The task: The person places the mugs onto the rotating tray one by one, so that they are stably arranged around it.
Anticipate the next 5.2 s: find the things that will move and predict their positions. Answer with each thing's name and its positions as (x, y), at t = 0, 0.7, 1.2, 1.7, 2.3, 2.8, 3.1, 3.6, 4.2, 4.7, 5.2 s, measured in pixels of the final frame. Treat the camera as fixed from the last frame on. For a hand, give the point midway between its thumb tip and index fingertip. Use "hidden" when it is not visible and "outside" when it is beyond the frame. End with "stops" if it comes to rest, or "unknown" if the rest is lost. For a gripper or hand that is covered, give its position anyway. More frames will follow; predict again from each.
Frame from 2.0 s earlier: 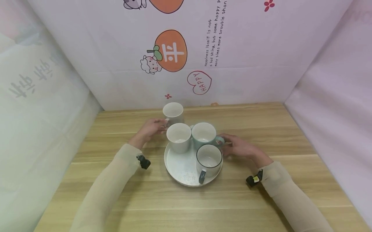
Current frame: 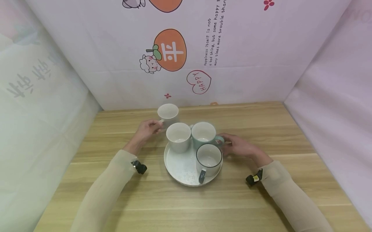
white ceramic mug: (169, 115) (163, 118) (159, 118) (156, 119) (151, 121) (149, 123) (148, 126) (148, 130) (152, 134) (158, 139) (169, 145)
left hand: (166, 124) (160, 127) (156, 128) (151, 129) (145, 133) (141, 137) (139, 139) (138, 144) (139, 149) (144, 154) (154, 160)

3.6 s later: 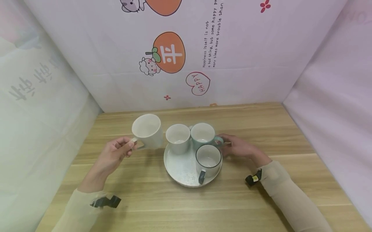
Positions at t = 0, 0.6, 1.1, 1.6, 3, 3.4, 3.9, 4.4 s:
white ceramic mug: (148, 131) (151, 135) (158, 140) (169, 146) (179, 157) (179, 158) stops
left hand: (138, 145) (139, 150) (143, 154) (154, 160) (164, 169) (165, 170) (169, 171) (170, 171)

